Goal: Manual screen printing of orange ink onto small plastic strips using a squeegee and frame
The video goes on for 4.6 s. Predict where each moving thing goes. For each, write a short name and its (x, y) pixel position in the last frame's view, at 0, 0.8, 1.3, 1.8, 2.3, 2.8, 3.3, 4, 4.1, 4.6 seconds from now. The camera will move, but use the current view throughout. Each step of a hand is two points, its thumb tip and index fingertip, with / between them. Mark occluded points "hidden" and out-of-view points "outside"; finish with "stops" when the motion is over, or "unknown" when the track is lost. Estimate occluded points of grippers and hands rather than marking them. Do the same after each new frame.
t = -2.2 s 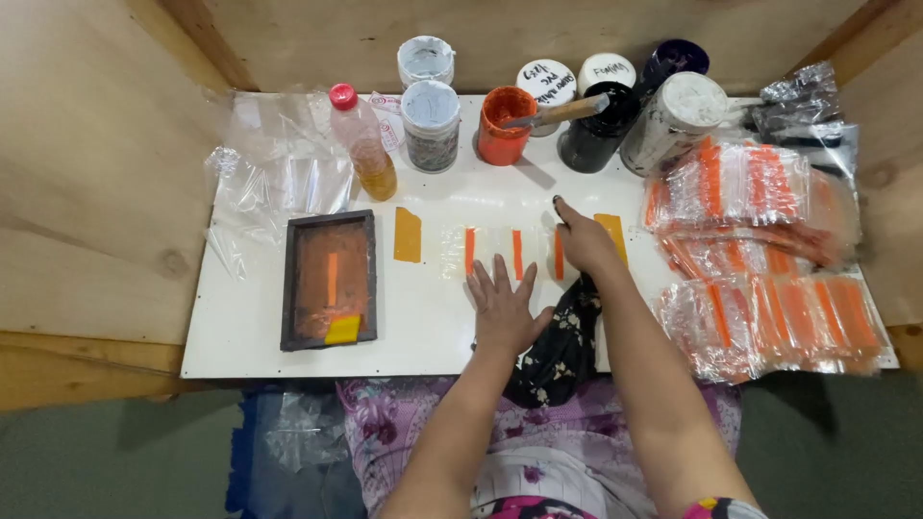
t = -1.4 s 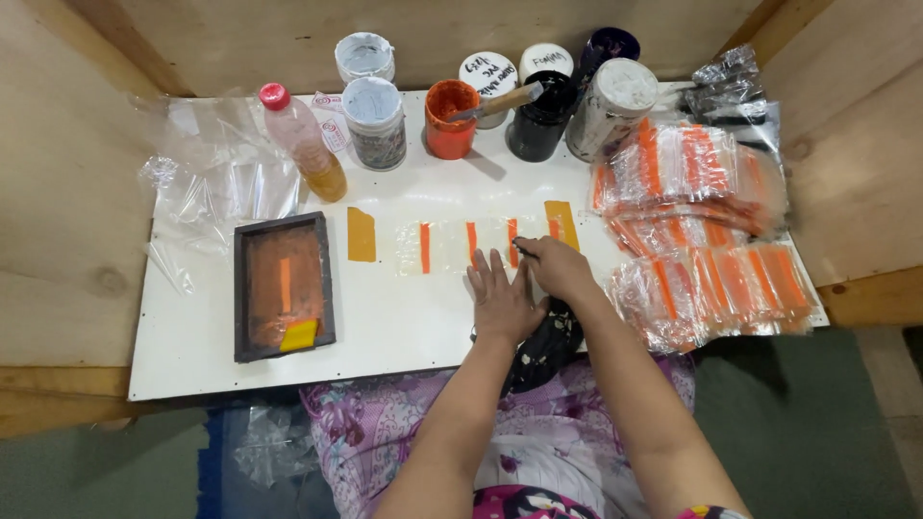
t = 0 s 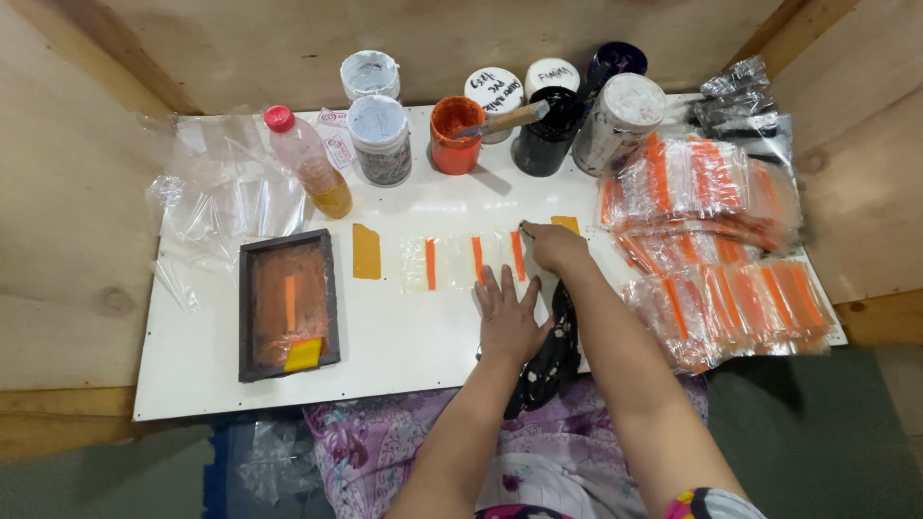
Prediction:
black floral cloth: (548, 360) (506, 362) (499, 359) (481, 356) (533, 333) (531, 335) (531, 345) stops
clear plastic strip with orange stripes: (483, 258) (432, 271) (432, 271) (432, 271) (432, 271) (432, 271) (432, 271) (432, 271) (432, 271) (440, 276)
left hand: (556, 319)/(536, 279) (449, 304)/(403, 271) (438, 301)/(396, 267) (353, 293)/(328, 277) (552, 356)/(533, 297) (548, 356)/(536, 297) (543, 351)/(519, 287) (547, 354)/(523, 302) (545, 353)/(521, 301) (553, 348)/(524, 301)
right hand: (542, 242)/(526, 227) (557, 303)/(568, 271) (549, 301)/(556, 273) (547, 302)/(554, 273) (537, 310)/(524, 290) (532, 309)/(518, 299) (551, 285)/(540, 301) (508, 298)/(497, 283) (509, 297)/(498, 284) (522, 272)/(519, 254)

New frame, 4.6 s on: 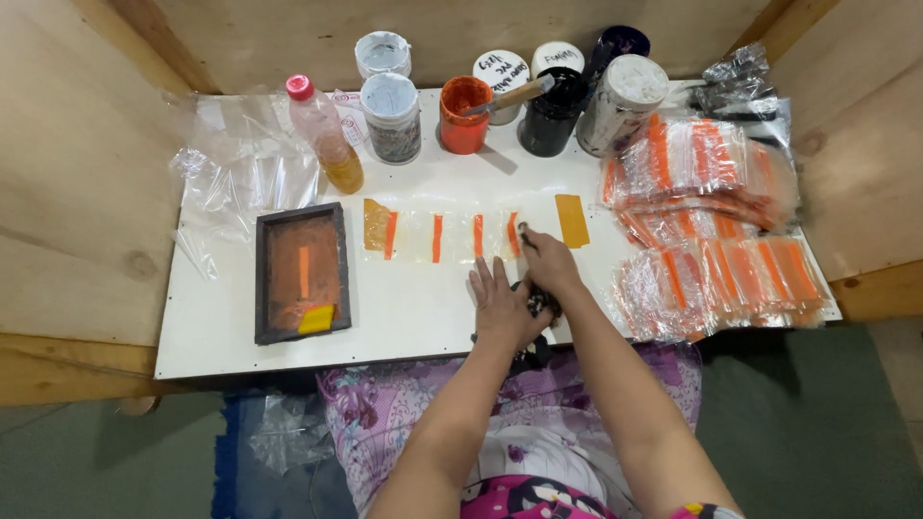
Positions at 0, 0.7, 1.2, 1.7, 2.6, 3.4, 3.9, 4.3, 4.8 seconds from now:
left hand: (554, 315)/(527, 273) (553, 314)/(520, 259) (552, 316)/(518, 256) (548, 315)/(513, 252) (545, 318)/(513, 254) (547, 318)/(514, 253) (548, 317)/(516, 255) (549, 316)/(514, 253) (547, 312)/(507, 248)
right hand: (525, 246)/(523, 230) (547, 266)/(543, 247) (543, 272)/(542, 244) (547, 268)/(547, 241) (537, 272)/(533, 248) (534, 271)/(531, 248) (533, 272)/(530, 245) (534, 271)/(530, 247) (538, 270)/(538, 242)

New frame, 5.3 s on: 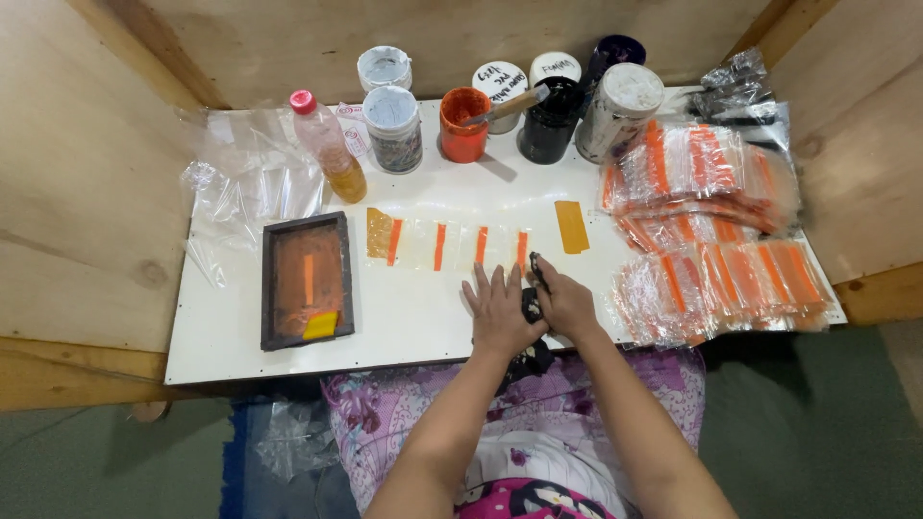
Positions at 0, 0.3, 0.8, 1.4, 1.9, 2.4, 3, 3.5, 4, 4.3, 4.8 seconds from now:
black floral cloth: (532, 323) (544, 321) (549, 324) (550, 323) (549, 322) (536, 327) (478, 338) (472, 357) (478, 338) (477, 339) (452, 341)
clear plastic strip with orange stripes: (451, 247) (454, 249) (460, 251) (459, 251) (456, 252) (433, 249) (433, 249) (433, 249) (433, 249) (432, 248) (470, 250)
left hand: (547, 323)/(515, 266) (560, 321)/(534, 276) (562, 325)/(536, 282) (560, 326)/(534, 284) (558, 326)/(535, 281) (540, 328)/(537, 303) (460, 303)/(469, 300) (448, 310)/(456, 296) (458, 315)/(464, 311) (463, 318)/(468, 314) (425, 315)/(421, 330)
right hand: (540, 286)/(537, 258) (561, 270)/(548, 255) (564, 279)/(535, 276) (562, 273)/(534, 257) (558, 256)/(549, 222) (551, 261)/(560, 263) (468, 309)/(458, 290) (459, 319)/(441, 289) (497, 286)/(487, 270) (487, 291)/(474, 286) (548, 270)/(549, 270)

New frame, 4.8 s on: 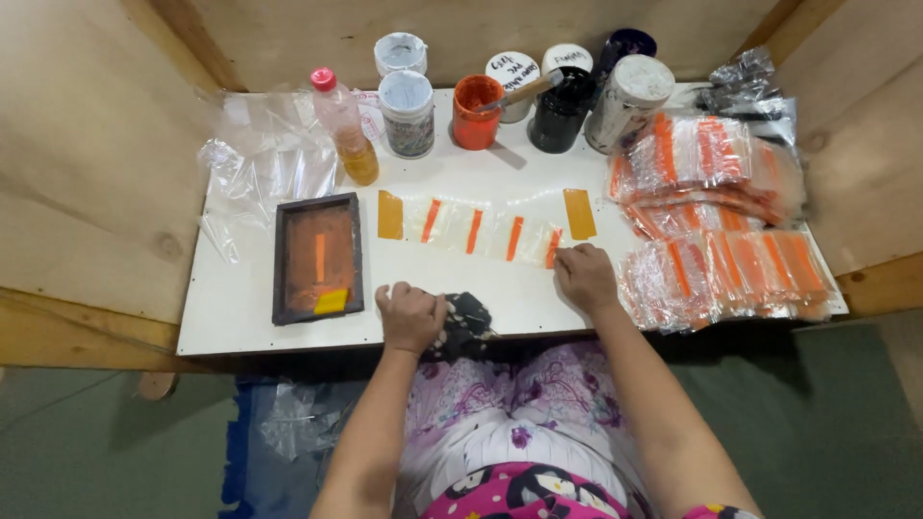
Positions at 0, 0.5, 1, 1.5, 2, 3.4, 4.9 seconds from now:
black floral cloth: (461, 324) (439, 305) stops
clear plastic strip with orange stripes: (485, 232) (495, 228) (496, 227) (495, 225) (497, 225) (496, 227) (514, 243)
left hand: (437, 297)/(431, 312) (408, 241)/(407, 231) (412, 240)/(409, 238) (413, 237)/(412, 238) (411, 238)/(411, 241) (411, 240)/(410, 237) (421, 243)/(425, 229)
right hand: (558, 259)/(559, 259) (586, 256)/(584, 253) (572, 262)/(574, 255) (571, 261)/(570, 257) (573, 258)/(571, 256) (571, 257)/(571, 257) (589, 257)/(584, 247)

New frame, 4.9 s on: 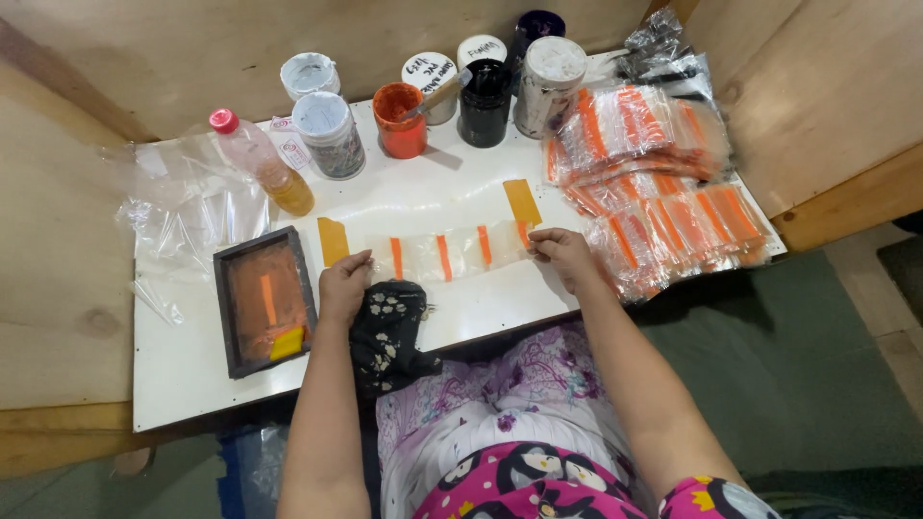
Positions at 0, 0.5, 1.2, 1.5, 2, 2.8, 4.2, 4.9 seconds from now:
clear plastic strip with orange stripes: (453, 254) (452, 250) (468, 248) (472, 248) (470, 241) (488, 222) (443, 190) (414, 212)
left hand: (367, 267)/(369, 252) (359, 264)/(364, 258) (422, 290)/(405, 265) (415, 287)/(412, 285) (392, 265)/(391, 265) (385, 226)/(391, 224) (432, 154)/(437, 157) (327, 185)/(335, 176)
right hand: (536, 246)/(530, 237) (534, 249)/(535, 235) (542, 225)/(544, 215) (548, 218)/(551, 208) (545, 229)/(553, 205) (589, 196)/(584, 197) (496, 253)/(490, 244) (473, 229)/(440, 240)

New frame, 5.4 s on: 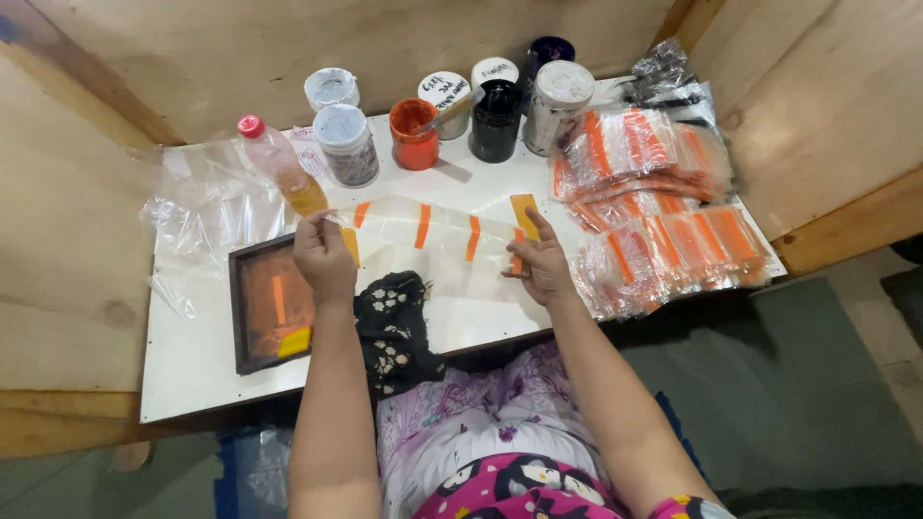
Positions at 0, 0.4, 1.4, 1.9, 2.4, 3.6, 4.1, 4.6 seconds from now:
clear plastic strip with orange stripes: (436, 231) (464, 249) (415, 297) (417, 219) (409, 211) (672, 240) (681, 241) (665, 239)
left hand: (324, 217)/(331, 214) (351, 227)/(357, 226) (362, 219)/(370, 217) (374, 181)/(382, 177) (357, 189)/(356, 180) (580, 249)/(575, 250) (600, 247)/(596, 249) (601, 234)/(592, 239)
right hand: (509, 248)/(529, 209) (539, 267)/(536, 243) (532, 261)/(522, 244) (461, 309)/(482, 294) (405, 273)/(427, 253) (743, 214)/(747, 219) (745, 205)/(747, 210) (713, 212)/(729, 208)

